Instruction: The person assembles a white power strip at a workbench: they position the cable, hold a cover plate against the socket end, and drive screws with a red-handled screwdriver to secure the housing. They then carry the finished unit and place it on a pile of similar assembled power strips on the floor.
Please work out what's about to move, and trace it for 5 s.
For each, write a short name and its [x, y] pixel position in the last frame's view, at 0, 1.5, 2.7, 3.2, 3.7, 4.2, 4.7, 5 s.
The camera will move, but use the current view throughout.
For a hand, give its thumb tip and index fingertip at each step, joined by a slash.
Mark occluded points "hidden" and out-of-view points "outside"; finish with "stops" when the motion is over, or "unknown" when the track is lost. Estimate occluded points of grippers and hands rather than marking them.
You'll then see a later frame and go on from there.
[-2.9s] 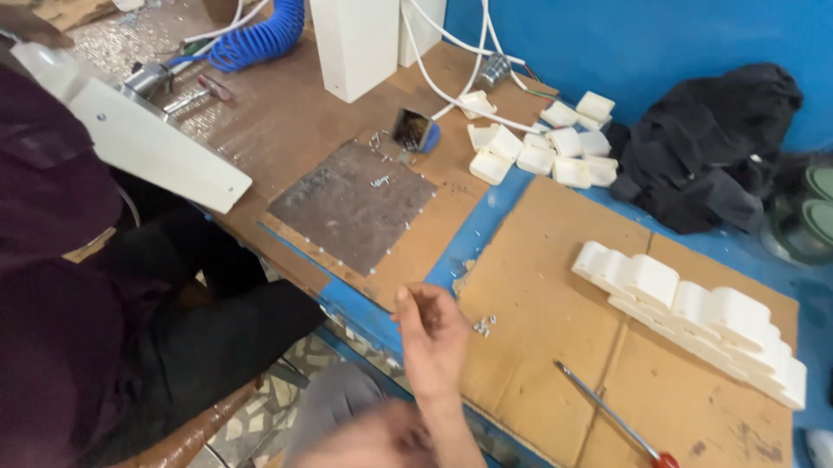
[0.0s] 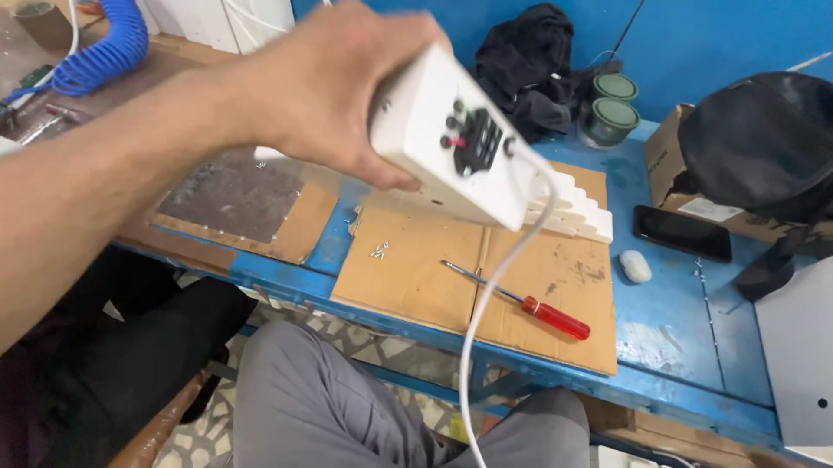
white power strip housing with cable: [436, 143] [474, 211] [460, 197] [453, 196] [438, 167] [436, 157] stops
red-handled screwdriver: [527, 304] [706, 357] [704, 346] stops
white square cover plate: [560, 185] [560, 185] [560, 185] [560, 185] [560, 185] [560, 185] [570, 168] [598, 184]
left hand: [405, 180]/[426, 62] [468, 243]/[527, 206] [459, 265]/[527, 245] [443, 234]/[521, 220] [453, 180]/[497, 182] [433, 238]/[428, 229] [450, 267]/[444, 265] [443, 274]/[437, 268]
right hand: [752, 401]/[773, 373] [715, 375]/[728, 373] [522, 345]/[537, 312] [561, 290]/[537, 302] [576, 297]/[557, 318] [573, 255]/[566, 275] [568, 198]/[573, 143] [568, 210]/[616, 155]

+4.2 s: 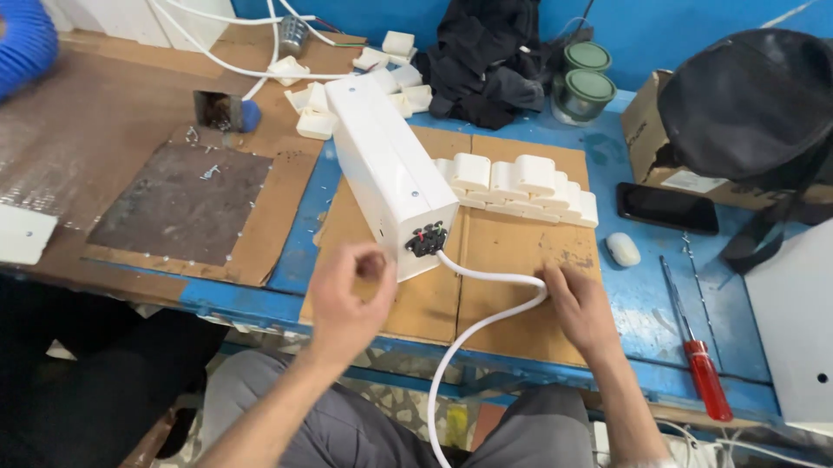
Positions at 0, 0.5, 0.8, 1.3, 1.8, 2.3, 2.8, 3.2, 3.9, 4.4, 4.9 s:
white square cover plate: [535, 174] [536, 171] [555, 194] [437, 319] [440, 305] stops
left hand: [391, 266]/[383, 257] [416, 291]/[409, 291] [409, 300]/[402, 294] [435, 322]/[430, 295] [358, 265]/[356, 258] [354, 253]/[354, 248] [353, 252]/[353, 248] [351, 254]/[354, 251] [349, 248]/[351, 242] [349, 251]/[349, 248] [359, 252]/[358, 248]
right hand: [546, 267]/[541, 286] [538, 203]/[539, 145] [535, 222]/[580, 162] [463, 304]/[458, 297] [454, 298]/[447, 291] [456, 297]/[452, 287] stops

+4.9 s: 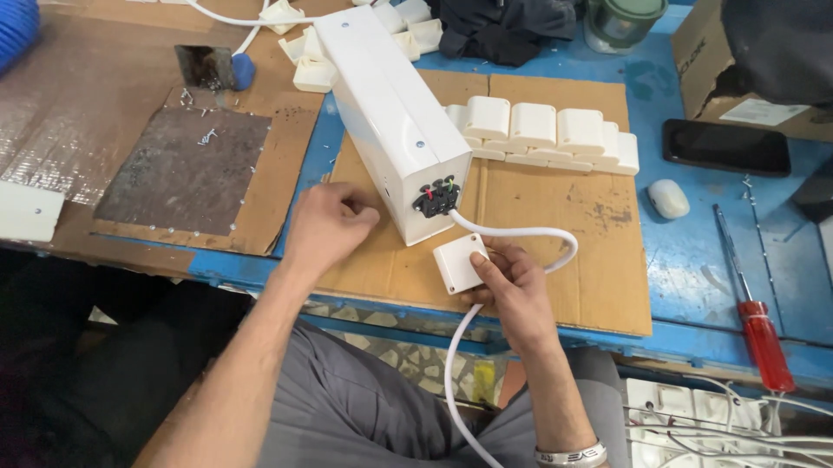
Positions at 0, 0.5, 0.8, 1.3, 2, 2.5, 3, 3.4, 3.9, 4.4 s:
white square cover plate: [461, 264] [459, 288] [461, 285] [460, 286] [458, 288] [459, 295] [458, 290] [453, 284] [459, 282] [464, 274]
left hand: [371, 215]/[370, 210] [441, 275]/[446, 268] [423, 260]/[439, 254] [427, 268]/[430, 257] [430, 264]/[435, 255] [457, 270]/[457, 258] [442, 264]/[445, 251] [397, 249]/[398, 237] [357, 206]/[358, 202] [375, 219]/[362, 217]
right hand: [478, 258]/[476, 242] [478, 274]/[470, 254] [478, 275]/[468, 259] [478, 277]/[469, 259] [476, 279]/[466, 261] [470, 282]/[462, 265] [471, 280]/[464, 259] [470, 278]/[463, 254] [477, 272]/[468, 249] [481, 270]/[471, 248]

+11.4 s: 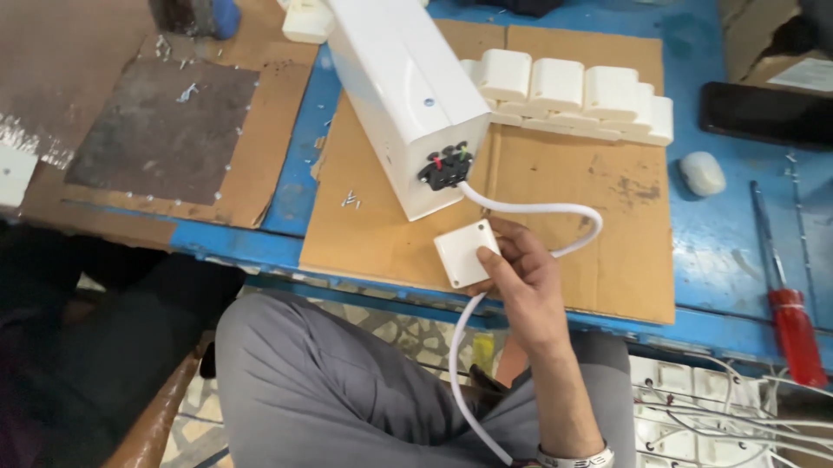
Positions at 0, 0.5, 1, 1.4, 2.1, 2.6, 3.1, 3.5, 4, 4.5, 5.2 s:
red-handled screwdriver: [785, 295] [785, 295] [785, 295] [785, 295] [785, 295] [785, 295] [713, 335] [565, 349] [556, 344] [571, 320] [585, 279]
white square cover plate: [467, 254] [466, 254] [478, 250] [470, 258] [480, 261] [476, 243] [474, 230] [469, 226] [473, 229] [474, 196] [463, 159]
right hand: [485, 253]/[485, 222] [484, 255]/[483, 226] [496, 249]/[495, 219] [500, 256]/[494, 230] [493, 274]/[510, 246] [744, 299]/[810, 282] [705, 379]/[711, 357] [578, 391]/[592, 359] [561, 383]/[584, 353] [574, 365]/[601, 325] [594, 323]/[614, 280]

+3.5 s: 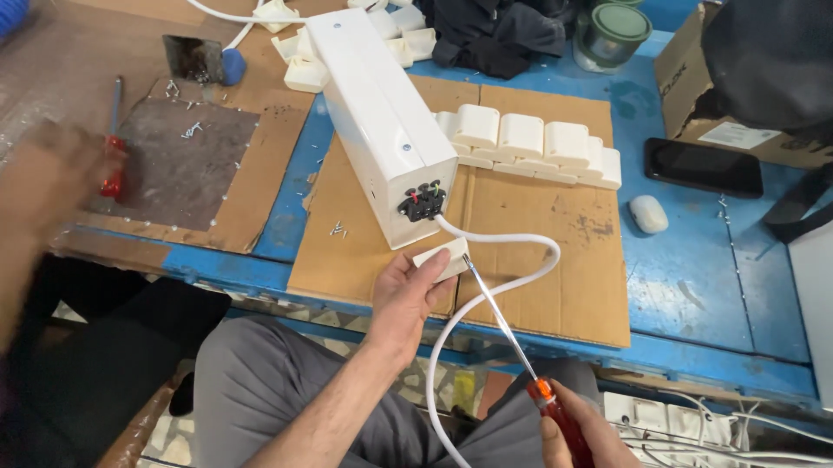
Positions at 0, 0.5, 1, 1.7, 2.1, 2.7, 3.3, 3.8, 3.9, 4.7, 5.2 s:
red-handled screwdriver: [535, 377] [527, 372] [536, 346] [543, 306] [545, 300] [551, 304] [548, 304] [543, 307] [545, 310] [527, 316] [494, 354]
white square cover plate: [444, 259] [447, 261] [448, 232] [438, 200] stops
left hand: [438, 258]/[439, 248] [449, 269]/[432, 250] [446, 244]/[443, 232] [443, 207]/[440, 209] [440, 203]/[440, 207] [408, 209]/[432, 213] [394, 216]/[423, 214] [389, 217]/[424, 215] stops
right hand: [547, 417]/[559, 386] [531, 410]/[552, 380] [538, 388]/[561, 350] [551, 345]/[566, 307] [553, 340]/[569, 302] [559, 333]/[571, 318] [564, 330]/[573, 327] [550, 338]/[563, 329] [545, 337]/[567, 321] [558, 325]/[519, 333] [490, 385]/[501, 356]

